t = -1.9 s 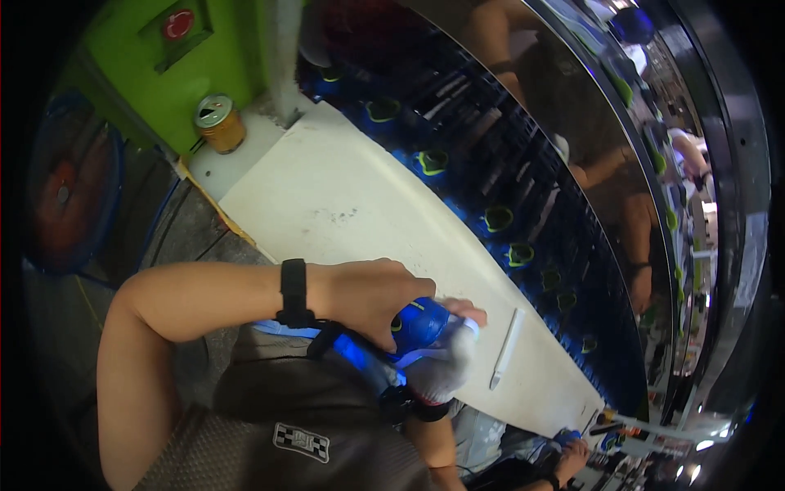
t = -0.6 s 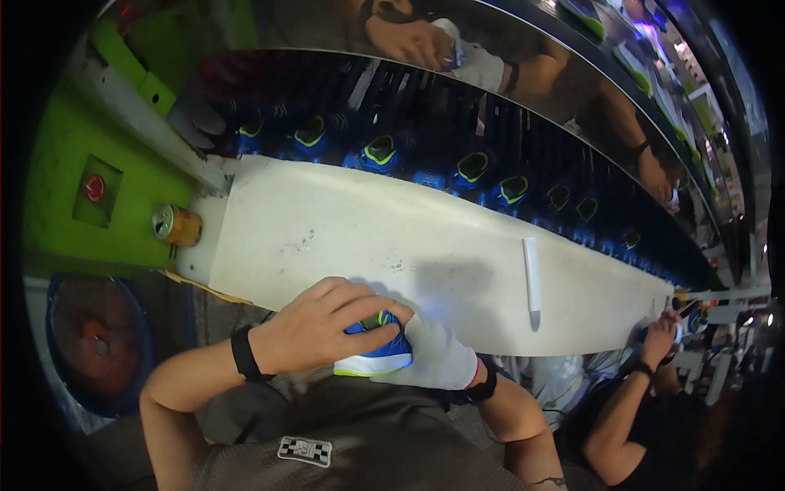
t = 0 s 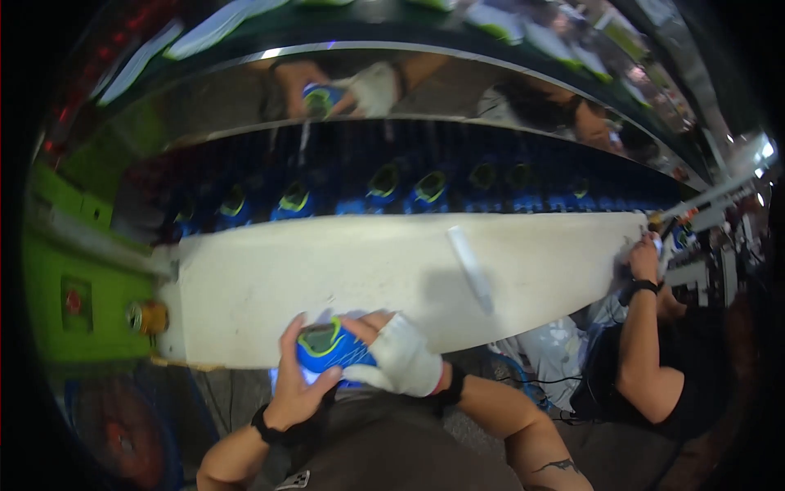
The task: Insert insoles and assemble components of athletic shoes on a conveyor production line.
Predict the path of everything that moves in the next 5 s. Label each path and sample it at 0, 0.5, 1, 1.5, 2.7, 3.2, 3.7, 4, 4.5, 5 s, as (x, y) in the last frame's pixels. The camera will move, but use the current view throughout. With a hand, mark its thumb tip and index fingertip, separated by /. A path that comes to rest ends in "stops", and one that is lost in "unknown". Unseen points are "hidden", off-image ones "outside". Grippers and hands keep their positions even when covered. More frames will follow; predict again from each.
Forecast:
blue sneaker with white sole: (336, 350) (249, 269) hidden hidden hidden hidden hidden hidden hidden hidden
blue shoe upper with lime collar: hidden hidden (404, 197) (343, 317) (316, 336) (319, 342) (327, 342) (325, 338) (302, 351) (282, 345)
white and lime shoe sole: hidden (570, 59) (570, 59) (573, 57) (421, 314) (382, 368) (424, 366) (409, 366) (315, 383) (277, 378)
left hand: (341, 374)/(310, 323) (242, 315)/(213, 249) unknown
right hand: (350, 373)/(346, 319) (478, 168)/(496, 172) (420, 227)/(424, 201) (566, 65)/(573, 51) (424, 300)/(403, 296) (329, 369)/(350, 359) (352, 369)/(372, 354) (346, 363)/(369, 352) (298, 385)/(298, 364) (277, 382)/(293, 376)

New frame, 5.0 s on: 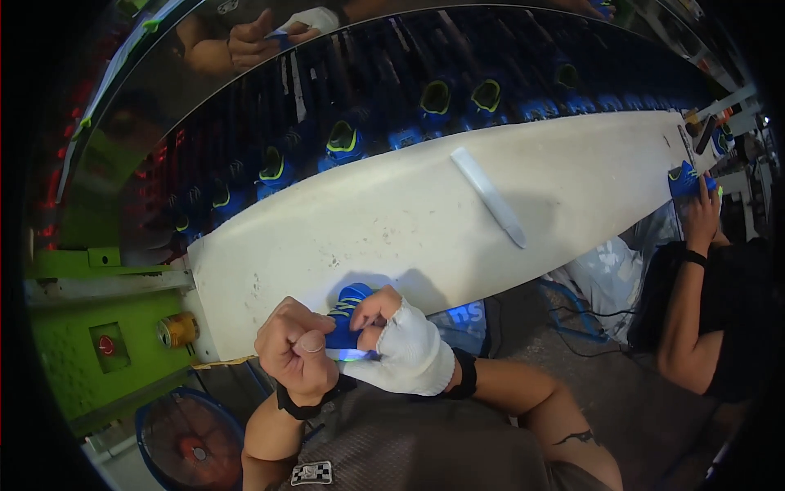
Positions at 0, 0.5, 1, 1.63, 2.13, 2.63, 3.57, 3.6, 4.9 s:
blue shoe upper with lime collar: (350, 317) (332, 316) (423, 286) (443, 285) (381, 322) (384, 272) (354, 346) (346, 343) (298, 297)
white and lime shoe sole: (351, 355) (339, 343) (452, 302) (450, 315) (413, 316) (404, 279) (371, 361) (361, 366) (326, 315)
left hand: (317, 325)/(308, 338) (315, 307)/(296, 328) (400, 346)/(391, 309) (397, 334)/(367, 312) (351, 357)/(322, 303) (333, 324)/(318, 286) (323, 348)/(327, 337) (316, 349)/(322, 339) (299, 328)/(291, 286)
right hand: (352, 361)/(369, 350) (345, 352)/(359, 324) (435, 329)/(430, 276) (401, 345)/(401, 294) (398, 293)/(397, 287) (333, 270)/(330, 265) (328, 366)/(303, 283) (332, 366)/(308, 290) (398, 153)/(425, 138)

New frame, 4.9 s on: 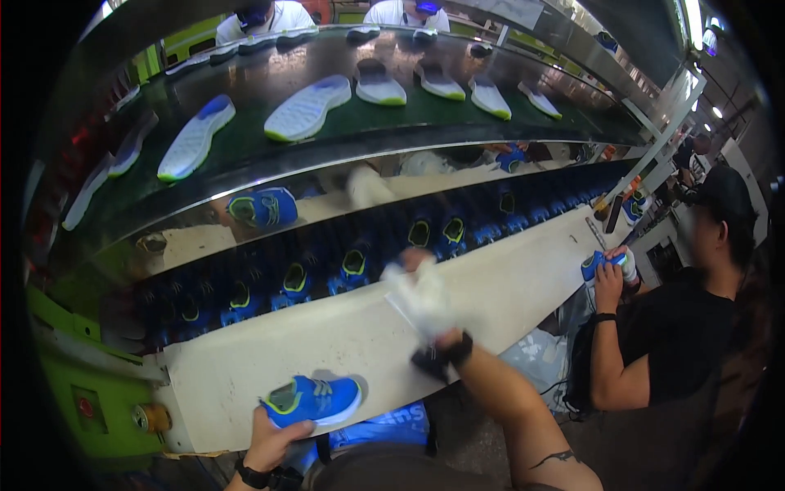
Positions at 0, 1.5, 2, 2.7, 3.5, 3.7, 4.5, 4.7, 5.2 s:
blue shoe upper with lime collar: (312, 399) outside hidden hidden hidden hidden hidden hidden hidden
blue shoe upper with lime collar: hidden (327, 392) (314, 406) (305, 412) (311, 402) (305, 412) (264, 416) stops
white and lime shoe sole: (439, 81) (459, 78) (355, 378) (318, 436) (312, 423) (306, 423) (268, 440) (271, 438) (265, 433)
left hand: (312, 427)/(298, 392) (340, 419)/(312, 384) (320, 442)/(321, 424) (321, 433)/(301, 406) (337, 433)/(300, 425) (304, 421)/(289, 402) (230, 414)/(236, 422) (245, 409)/(235, 422) (240, 399)/(236, 414)
right hand: (388, 282)/(406, 269) (469, 90)/(478, 89) (363, 360)/(363, 348) (330, 422)/(340, 421) (339, 416)/(359, 405) (315, 426)/(336, 416) (271, 448)/(282, 439) (263, 443)/(272, 429) (278, 442)/(285, 420)

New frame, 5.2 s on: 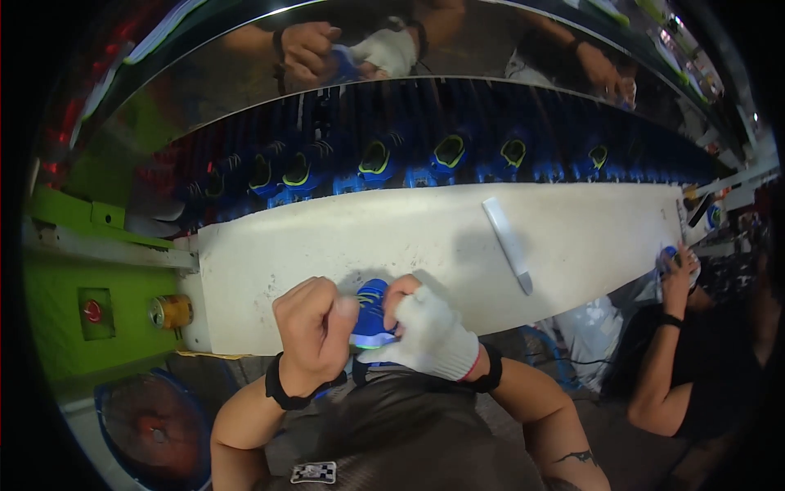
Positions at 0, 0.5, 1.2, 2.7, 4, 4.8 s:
blue shoe upper with lime collar: (372, 311) (423, 298) (410, 295) (356, 291) (321, 328) (324, 313)
white and lime shoe sole: (372, 341) (435, 322) (411, 319) (365, 305) (320, 353) (326, 339)
left hand: (356, 294)/(337, 315) (422, 358)/(403, 315) (398, 335)/(383, 330) (344, 334)/(331, 283) (322, 374)/(319, 324) (327, 337)/(297, 301)
right hand: (374, 351)/(392, 323) (433, 340)/(459, 289) (403, 345)/(402, 289) (372, 270)/(372, 262) (330, 358)/(321, 296) (340, 343)/(339, 302)

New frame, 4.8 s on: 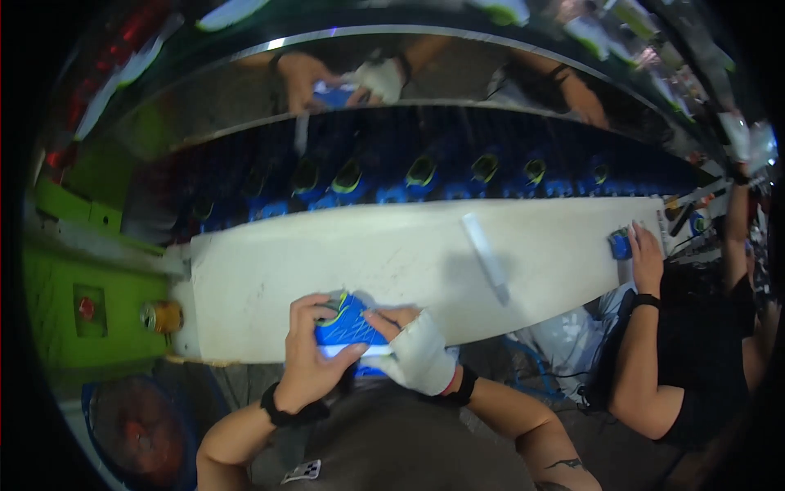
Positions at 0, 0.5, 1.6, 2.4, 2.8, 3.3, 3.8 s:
blue shoe upper with lime collar: (351, 324) (335, 315) hidden hidden hidden hidden hidden
blue shoe upper with lime collar: hidden hidden (473, 170) (341, 308) (321, 322) (310, 316) (313, 331)
white and lime shoe sole: hidden (582, 39) (582, 39) (598, 39) (398, 279) (373, 297) (322, 360)
left hand: (357, 349)/(326, 311) (333, 336)/(335, 309) unknown
right hand: (369, 356)/(370, 312) (363, 343)/(355, 309) (447, 171)/(467, 161) (597, 44)/(607, 50) (466, 247)/(464, 240) (411, 277)/(405, 266) (330, 358)/(343, 348)

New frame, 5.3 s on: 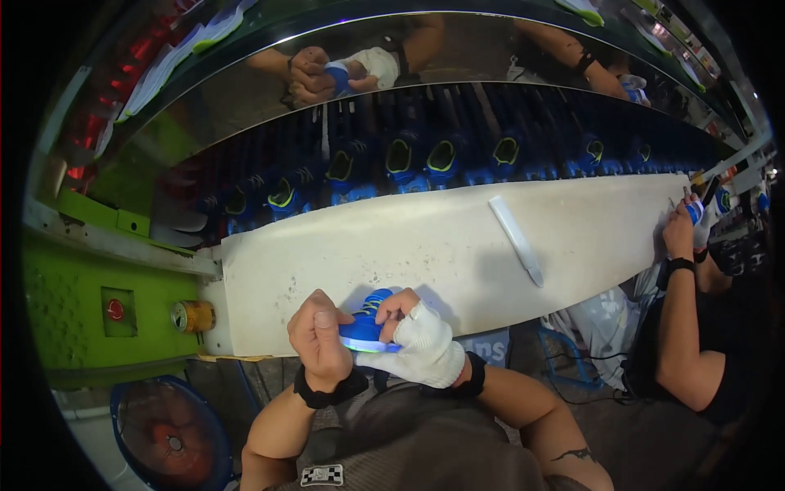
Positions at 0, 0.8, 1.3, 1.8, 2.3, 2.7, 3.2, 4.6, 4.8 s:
blue shoe upper with lime collar: (369, 318) (423, 302) (414, 307) (356, 316) (364, 288) (399, 286) (345, 295) hidden hidden
white and lime shoe sole: (368, 345) (458, 317) (452, 323) (421, 311) (432, 288) (455, 280) (389, 284) hidden hidden
left hand: (329, 309)/(337, 323) (434, 354)/(428, 316) (417, 330)/(403, 299) (370, 342)/(362, 291) (369, 323)/(365, 274) (396, 315)/(391, 271) (366, 317)/(345, 266) unknown
right hand: (367, 359)/(390, 345) (447, 331)/(451, 294) (420, 335)/(434, 305) (392, 332)/(395, 267) (392, 256)/(390, 253) (414, 250)/(402, 237) (396, 257)/(387, 223) (470, 154)/(502, 161) (449, 153)/(479, 156)

